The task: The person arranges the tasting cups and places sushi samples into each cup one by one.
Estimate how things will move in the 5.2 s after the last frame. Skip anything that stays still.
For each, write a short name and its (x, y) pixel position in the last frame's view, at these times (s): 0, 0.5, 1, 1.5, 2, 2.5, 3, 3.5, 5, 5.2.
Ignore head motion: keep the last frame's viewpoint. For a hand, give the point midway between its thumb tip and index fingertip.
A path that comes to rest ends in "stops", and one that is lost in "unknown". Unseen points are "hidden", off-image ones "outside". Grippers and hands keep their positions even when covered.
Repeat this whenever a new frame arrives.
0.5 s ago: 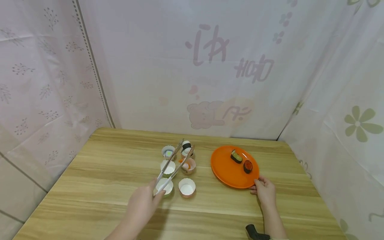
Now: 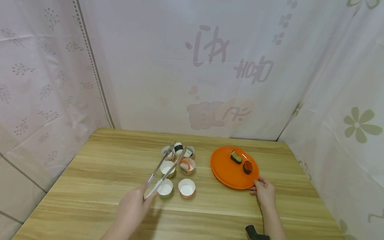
metal tongs with white handles: (164, 171) (158, 174) (155, 177) (152, 181) (151, 183) (151, 184) (150, 184) (150, 184) (155, 179) (156, 177)
white sushi with black seaweed band: (178, 148) (173, 151) (171, 155) (169, 159) (168, 162) (167, 163) (167, 164) (166, 170) stops
left hand: (160, 187) (153, 191) (150, 195) (147, 198) (145, 200) (144, 201) (144, 200) (144, 200) (150, 194) (152, 193)

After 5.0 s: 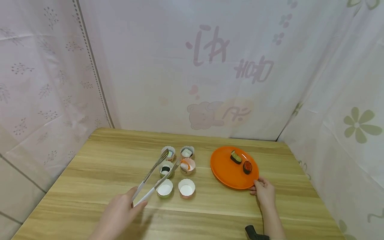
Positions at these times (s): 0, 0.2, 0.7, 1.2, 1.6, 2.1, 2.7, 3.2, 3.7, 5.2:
metal tongs with white handles: (155, 179) (156, 177) (166, 171) (176, 168) (183, 167) (196, 167) (206, 167) (212, 168) (218, 169) (233, 175)
left hand: (150, 194) (152, 193) (162, 187) (171, 184) (179, 187) (191, 183) (202, 183) (208, 184) (213, 184) (227, 190)

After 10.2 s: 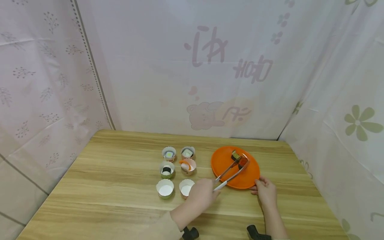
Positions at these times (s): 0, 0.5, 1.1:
metal tongs with white handles: (228, 175) (223, 174) (214, 173)
red roe gunkan sushi: (243, 163) (239, 160) (231, 160)
left hand: (224, 189) (219, 186) (209, 185)

